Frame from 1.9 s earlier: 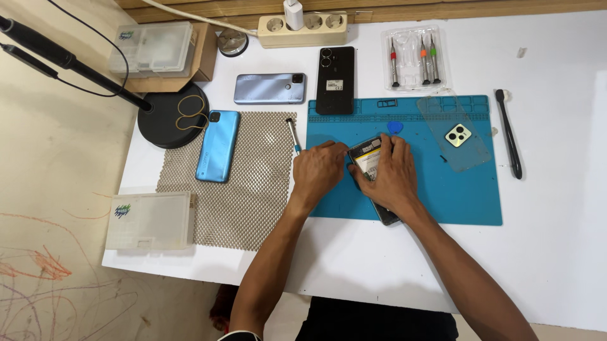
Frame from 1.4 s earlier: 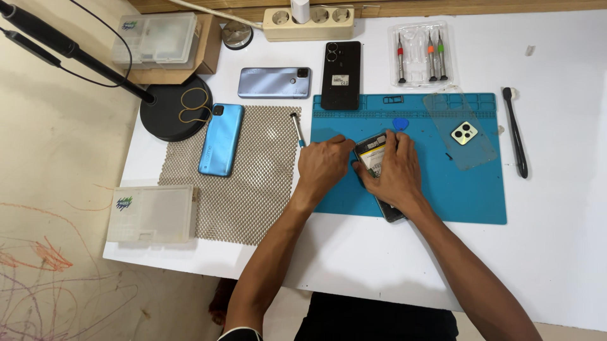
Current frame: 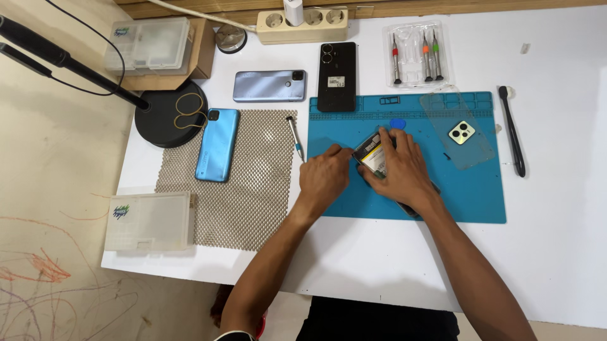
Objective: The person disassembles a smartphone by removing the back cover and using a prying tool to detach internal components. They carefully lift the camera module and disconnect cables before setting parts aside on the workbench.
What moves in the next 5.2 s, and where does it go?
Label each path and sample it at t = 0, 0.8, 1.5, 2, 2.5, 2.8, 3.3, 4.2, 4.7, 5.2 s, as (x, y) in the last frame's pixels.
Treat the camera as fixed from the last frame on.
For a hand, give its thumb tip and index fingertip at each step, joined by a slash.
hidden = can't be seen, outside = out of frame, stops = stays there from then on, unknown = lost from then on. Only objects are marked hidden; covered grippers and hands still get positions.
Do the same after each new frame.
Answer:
left hand: (346, 155)/(348, 152) (355, 169)/(356, 150) (349, 172)/(353, 154) (349, 169)/(353, 152) (349, 169)/(356, 153) (350, 167)/(355, 152) (352, 167)/(357, 150) (351, 166)/(357, 149) (354, 163)/(361, 146) (350, 166)/(356, 151)

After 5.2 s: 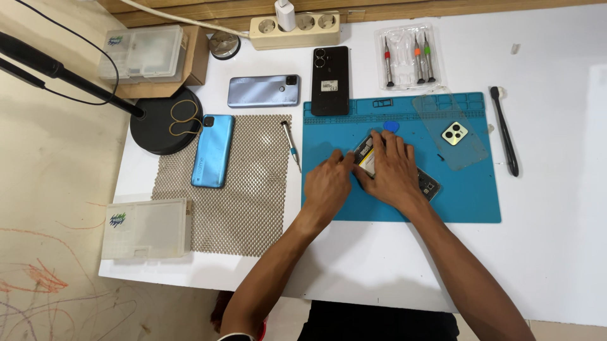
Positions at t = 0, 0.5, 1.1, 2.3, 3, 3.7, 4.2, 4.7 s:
left hand: (343, 168)/(349, 152) (347, 168)/(350, 153) (350, 168)/(350, 150) (354, 158)/(359, 141) (356, 161)/(363, 138) (356, 158)/(362, 141) (344, 144)/(346, 138) (342, 148)/(344, 143)
right hand: (354, 172)/(375, 134) (353, 172)/(375, 133) (356, 176)/(373, 134) (357, 179)/(375, 130) (357, 177)/(377, 131) (355, 175)/(376, 131) (362, 153)/(371, 136) (371, 132)/(374, 134)

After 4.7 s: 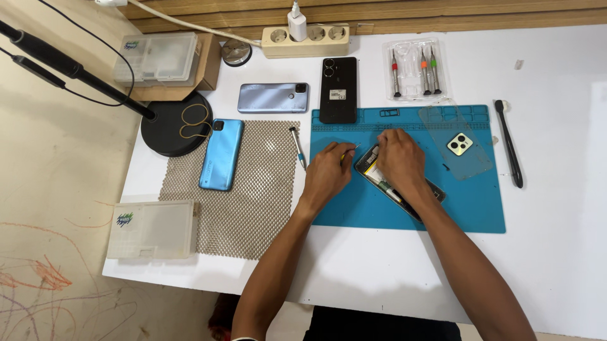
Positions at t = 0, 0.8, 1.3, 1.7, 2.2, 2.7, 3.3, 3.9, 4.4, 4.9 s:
left hand: (351, 153)/(353, 148) (346, 152)/(348, 147) (344, 152)/(346, 147) (345, 152)/(346, 147) (344, 153)/(346, 149) (342, 154)/(344, 149) (347, 172)/(348, 165) (355, 175)/(350, 167) (345, 170)/(351, 163) (349, 171)/(352, 162)
right hand: (380, 138)/(383, 141) (365, 153)/(365, 153) (366, 153)/(363, 148) (365, 156)/(366, 143) (363, 165)/(373, 144) (370, 190)/(402, 147) (368, 203)/(373, 159) (359, 182)/(367, 159) stops

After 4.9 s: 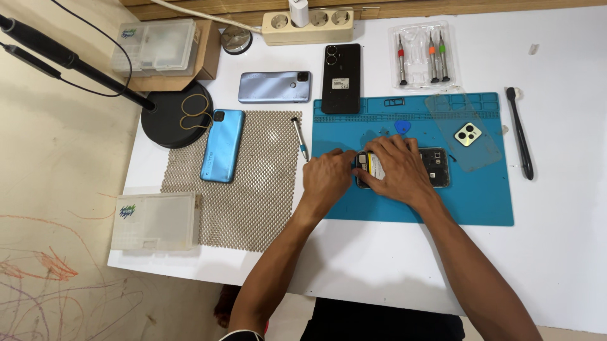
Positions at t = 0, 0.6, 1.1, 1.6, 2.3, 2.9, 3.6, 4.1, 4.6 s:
left hand: (349, 164)/(352, 155) (349, 153)/(354, 152) (350, 152)/(350, 155) (352, 151)/(355, 151) (354, 153)/(358, 151) (362, 153)/(360, 154) (370, 152)/(370, 154) (360, 153)/(358, 156) (367, 152)/(365, 154)
right hand: (356, 177)/(368, 154) (354, 178)/(367, 153) (353, 177)/(366, 153) (355, 178)/(368, 155) (355, 179)/(370, 154) (353, 183)/(374, 143) (355, 184)/(383, 133) (364, 174)/(381, 137) (372, 170)/(378, 145)

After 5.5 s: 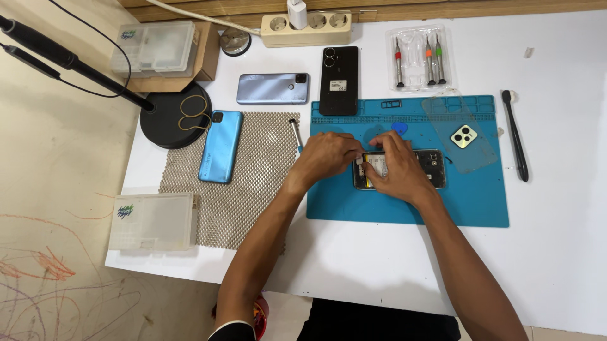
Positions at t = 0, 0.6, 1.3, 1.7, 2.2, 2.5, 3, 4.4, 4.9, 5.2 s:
small yellow-handled screwdriver: hidden hidden hidden (335, 146) (339, 144) (340, 144) (331, 158) hidden hidden hidden
left hand: (359, 150)/(358, 151) (356, 152)/(356, 153) (367, 148)/(365, 151) (348, 145)/(346, 139) (349, 144)/(345, 149) (358, 150)/(346, 150) (344, 154)/(339, 155) (349, 148)/(348, 152) (352, 150)/(350, 152) (354, 151)/(350, 156)
right hand: (367, 168)/(374, 143) (366, 168)/(375, 145) (369, 165)/(375, 140) (366, 157)/(369, 150) (366, 152)/(367, 149) (364, 153)/(365, 149) (363, 147)/(365, 149) (363, 151)/(364, 149) stops

